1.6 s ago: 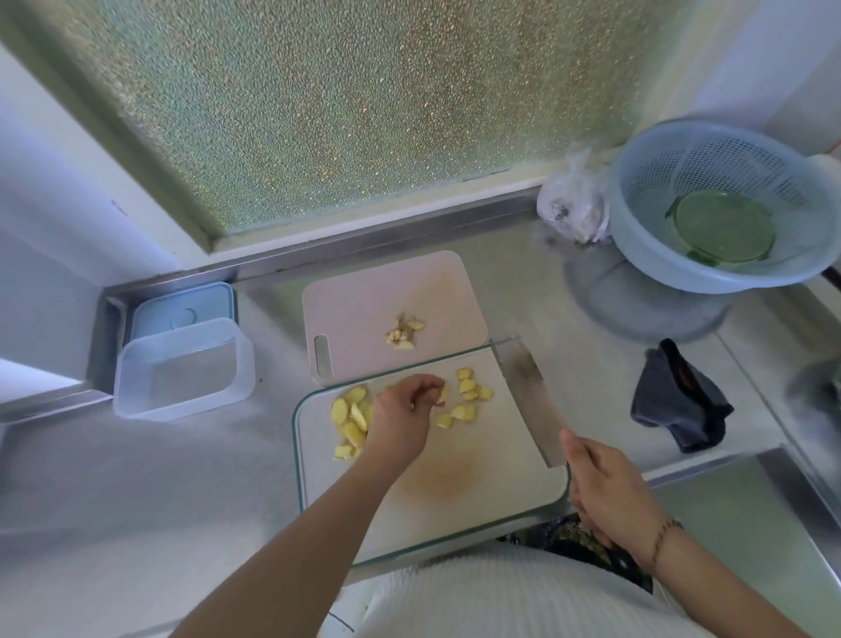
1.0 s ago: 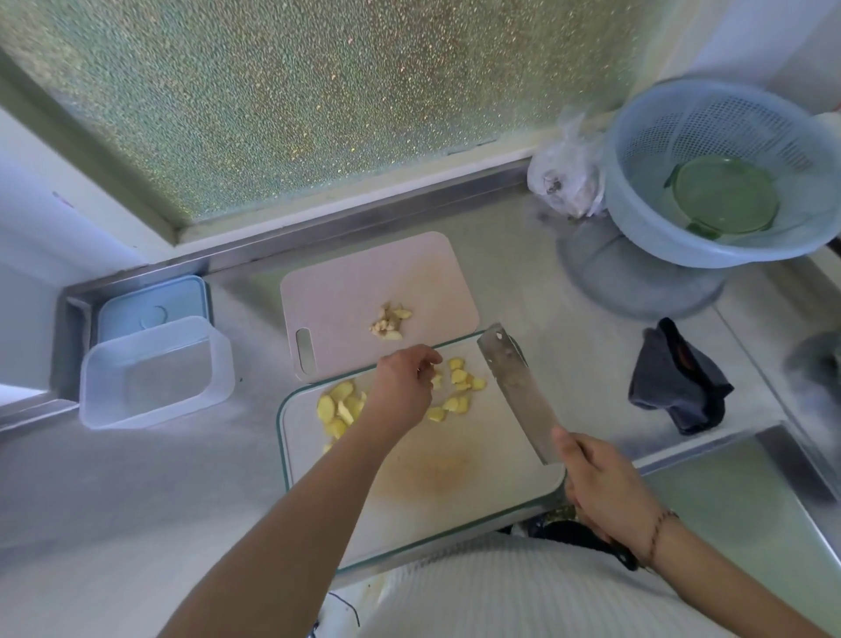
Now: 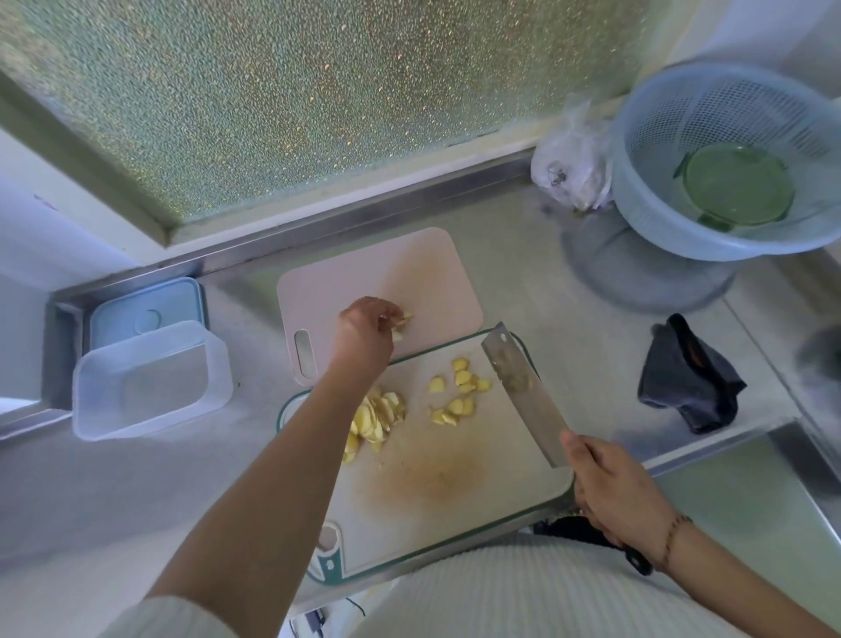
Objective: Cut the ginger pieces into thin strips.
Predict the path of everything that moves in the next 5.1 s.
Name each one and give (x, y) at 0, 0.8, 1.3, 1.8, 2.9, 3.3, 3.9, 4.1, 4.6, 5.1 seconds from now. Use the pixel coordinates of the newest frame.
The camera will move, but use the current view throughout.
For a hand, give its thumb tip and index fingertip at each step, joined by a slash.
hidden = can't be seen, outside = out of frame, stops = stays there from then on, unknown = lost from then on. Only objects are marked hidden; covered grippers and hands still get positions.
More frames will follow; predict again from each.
steel cleaver with black handle: (534, 406) (535, 412) (530, 417) (526, 416) (528, 413) (526, 412) (526, 414) (530, 415) (535, 419) (544, 422)
left hand: (373, 328)/(393, 319) (445, 429)/(435, 433) (454, 456)/(441, 448) (445, 416)/(446, 405) (453, 459)/(457, 458) (431, 434)/(436, 430) (447, 414)/(451, 403) (445, 410)/(450, 410) (477, 429)/(467, 433) (474, 412)/(464, 410)
right hand: (562, 429)/(575, 476) (566, 438)/(579, 482) (560, 442)/(575, 488) (556, 441)/(571, 486) (560, 435)/(572, 481) (557, 436)/(568, 481) (555, 436)/(570, 483) (559, 439)/(573, 487) (568, 447)/(582, 493) (576, 452)/(595, 497)

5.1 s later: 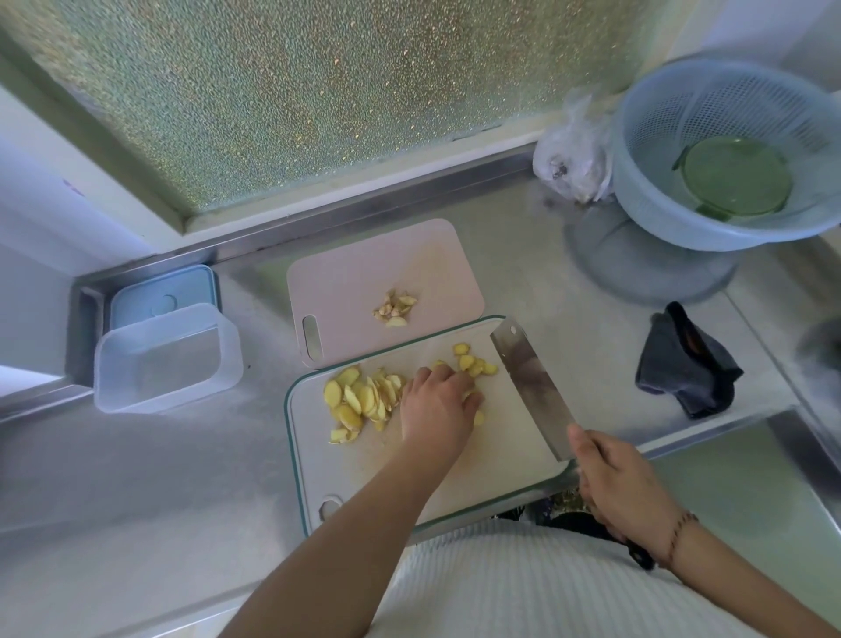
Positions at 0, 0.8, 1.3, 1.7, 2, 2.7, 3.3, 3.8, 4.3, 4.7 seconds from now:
steel cleaver with black handle: (540, 400) (538, 407) (539, 408) (546, 411) (536, 410) (533, 409) (534, 407) (548, 424) (519, 438) (525, 427)
small stack of ginger slices: (459, 437) (459, 437) (459, 437) (459, 437) (461, 435) (446, 449) (449, 449) (460, 442) (469, 439) (477, 436)
left hand: (474, 395)/(465, 393) (432, 441)/(438, 431) (473, 430)/(476, 425) (430, 435)/(440, 433) (456, 451)/(456, 446) (429, 449)/(432, 442) (425, 451)/(437, 441) (464, 444)/(456, 446) (484, 436)/(485, 437) (488, 437)/(485, 435)
right hand: (570, 426)/(588, 472) (568, 431)/(585, 477) (571, 437)/(587, 480) (576, 437)/(590, 481) (567, 437)/(581, 480) (564, 436)/(579, 481) (565, 429)/(581, 474) (591, 447)/(620, 491) (573, 460)/(550, 467) (578, 446)/(547, 451)

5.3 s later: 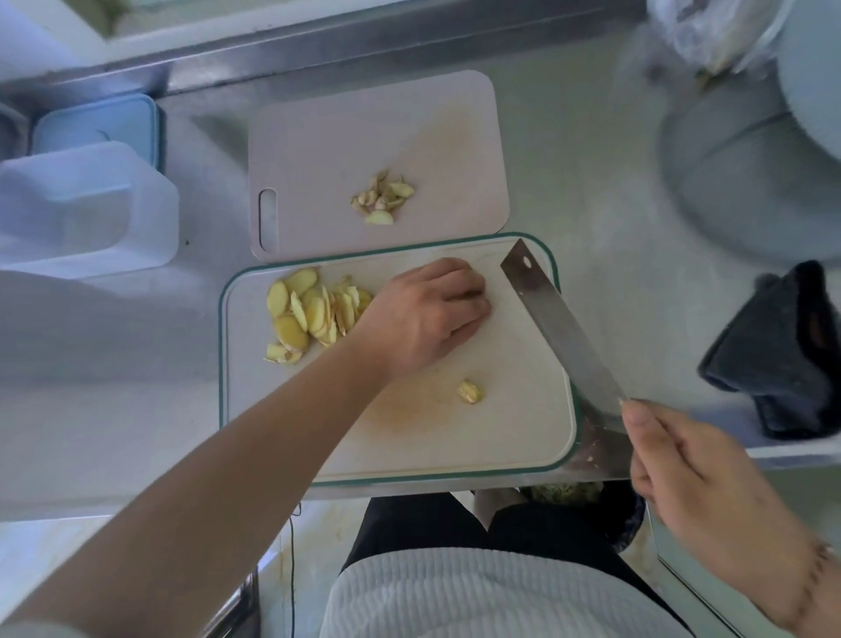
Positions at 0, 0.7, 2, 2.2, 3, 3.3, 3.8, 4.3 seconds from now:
steel cleaver with black handle: (574, 345) (503, 386) (463, 380) (470, 388) (465, 378) (458, 372) (468, 383) (464, 371)
small stack of ginger slices: (469, 391) (470, 391) (473, 387) (473, 387) (474, 385) (473, 385) (470, 383) (483, 379)
left hand: (480, 302)/(477, 300) (470, 422)/(474, 409) (462, 402)/(470, 396) stops
right hand: (639, 409)/(628, 465) (569, 433)/(529, 438) (528, 421)/(505, 425) (537, 441)/(514, 445) (533, 425)/(507, 436) (525, 425)/(500, 423) (543, 436)/(515, 440) (522, 416)/(505, 428)

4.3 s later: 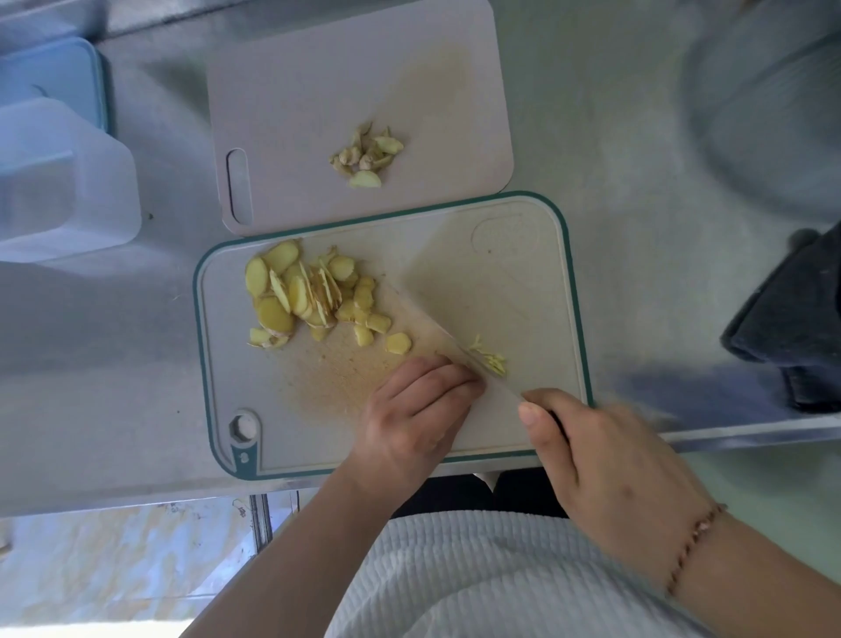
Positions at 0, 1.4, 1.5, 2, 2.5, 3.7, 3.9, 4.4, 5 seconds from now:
steel cleaver with black handle: (467, 355) (464, 373) (462, 373) (453, 362) (432, 348) (459, 369) (452, 363) (462, 373) (509, 392)
small stack of ginger slices: (486, 358) (488, 363) (488, 363) (488, 363) (488, 363) (488, 363) (488, 363) (488, 363) (478, 376)
left hand: (463, 380)/(469, 377) (461, 376)/(465, 378) (461, 375)/(465, 378) (458, 384)/(463, 384) (463, 385)/(466, 382) (459, 384)/(462, 385) (461, 382)/(464, 383) (456, 380)/(460, 383) (421, 380)/(432, 388)
right hand: (533, 407)/(512, 413) (545, 427)/(515, 433) (556, 430)/(515, 427) (522, 421)/(508, 439) (499, 404)/(487, 408) (521, 423)/(515, 451) (511, 419)/(508, 430) (524, 443)/(518, 461) (588, 463)/(569, 491)

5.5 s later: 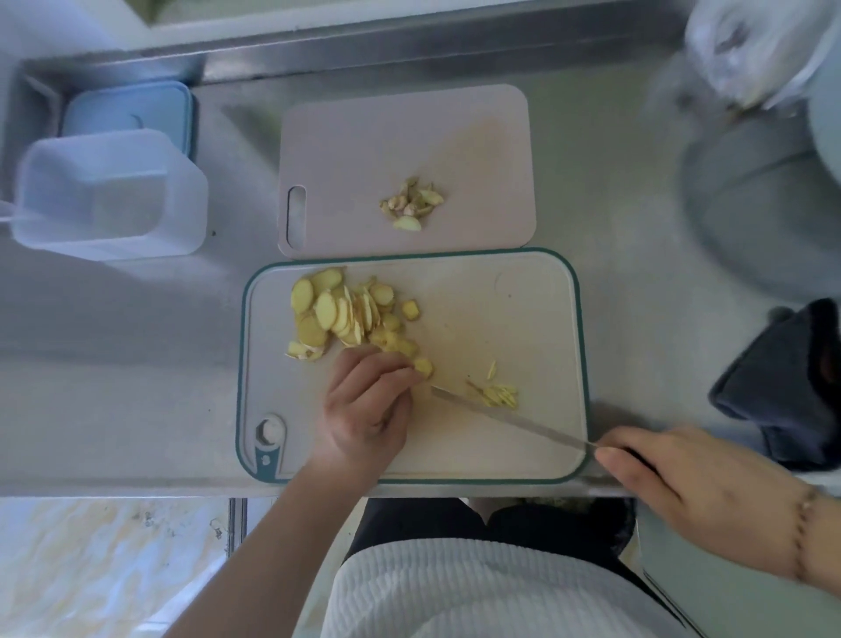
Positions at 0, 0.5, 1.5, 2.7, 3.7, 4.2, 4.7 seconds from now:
steel cleaver with black handle: (523, 422) (503, 330) (522, 330) (514, 332) (524, 337) (523, 347) (519, 367)
small stack of ginger slices: (422, 367) (422, 367) (422, 367) (418, 364) (423, 370) (433, 383) (494, 375)
left hand: (391, 365)/(410, 371) (367, 337)/(379, 334) (350, 284)/(361, 270) (424, 359)/(412, 349) (414, 367)/(409, 358) (432, 389)/(425, 376) (496, 376)/(492, 378)
right hand: (629, 454)/(590, 455) (568, 367)/(574, 359) (584, 384)/(568, 384) (575, 394)/(553, 398) (573, 388)/(556, 409) (574, 407)/(552, 412) (574, 430)/(559, 461)

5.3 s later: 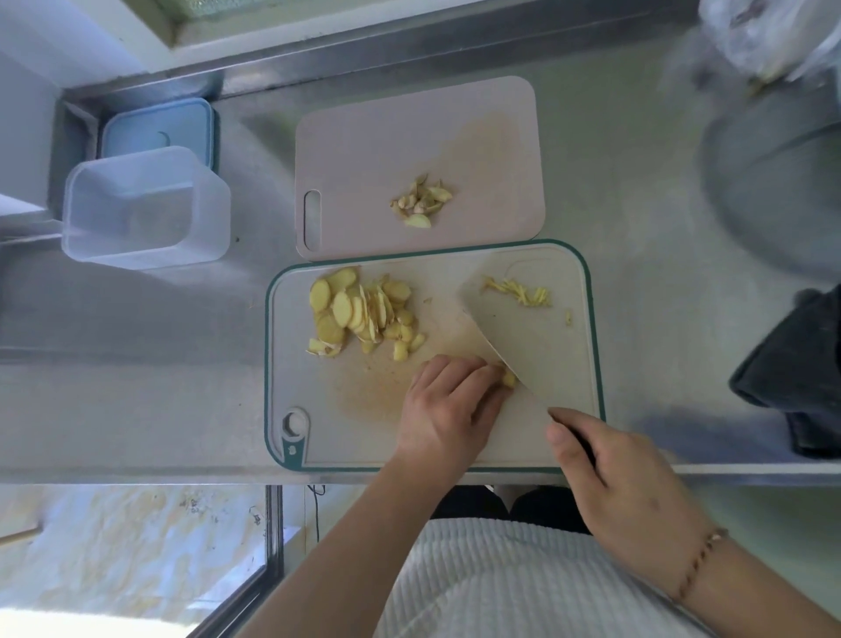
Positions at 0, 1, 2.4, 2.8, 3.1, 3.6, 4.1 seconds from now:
steel cleaver with black handle: (513, 370) (495, 366) (475, 342) (486, 353) (475, 342) (481, 348) (485, 354)
right hand: (553, 425)/(534, 435) (556, 424)/(538, 426) (534, 380)/(516, 393) (549, 402)/(525, 405) (528, 386)/(520, 404) (546, 399)/(522, 402) (552, 405)/(528, 409)

